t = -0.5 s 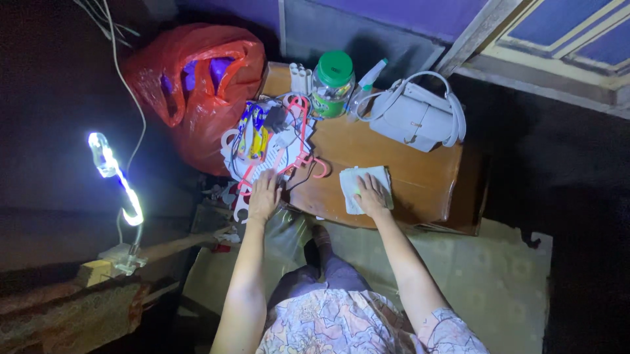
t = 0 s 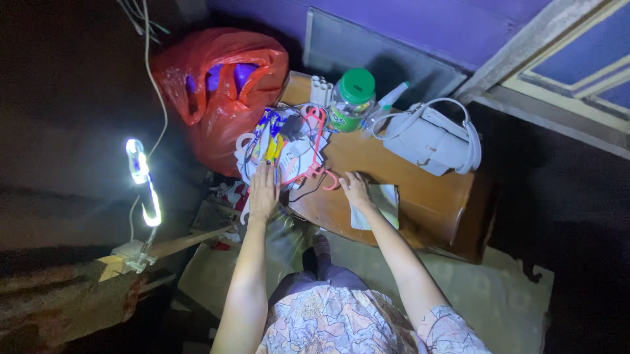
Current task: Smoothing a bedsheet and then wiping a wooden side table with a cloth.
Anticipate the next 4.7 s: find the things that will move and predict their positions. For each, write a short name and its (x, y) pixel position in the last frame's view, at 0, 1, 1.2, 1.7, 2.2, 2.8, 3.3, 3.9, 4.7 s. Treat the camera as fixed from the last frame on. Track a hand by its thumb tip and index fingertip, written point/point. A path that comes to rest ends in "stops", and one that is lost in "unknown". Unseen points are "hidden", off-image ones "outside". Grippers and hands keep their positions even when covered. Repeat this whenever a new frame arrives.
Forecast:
left hand: (278, 183)/(271, 164) (274, 183)/(269, 167) (273, 180)/(265, 164) (276, 181)/(265, 166) (272, 183)/(269, 184) (270, 169)/(269, 178) (241, 159)/(256, 171) (270, 166)/(270, 171) (268, 162)/(259, 163)
right hand: (340, 178)/(347, 170) (336, 162)/(330, 168) (345, 163)/(343, 173) (345, 166)/(345, 178) (341, 165)/(339, 178) (327, 167)/(335, 158) (330, 157)/(332, 159) (340, 150)/(343, 151) (345, 147)/(349, 151)

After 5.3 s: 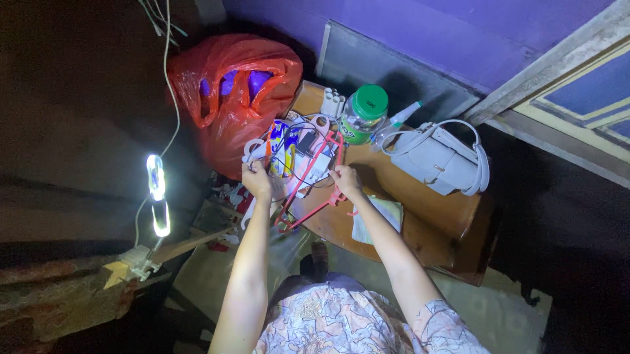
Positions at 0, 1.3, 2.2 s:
left hand: (258, 159)/(257, 165) (286, 149)/(279, 148) (303, 165)/(294, 161)
right hand: (330, 170)/(336, 173) (316, 153)/(311, 151) (327, 161)/(322, 160)

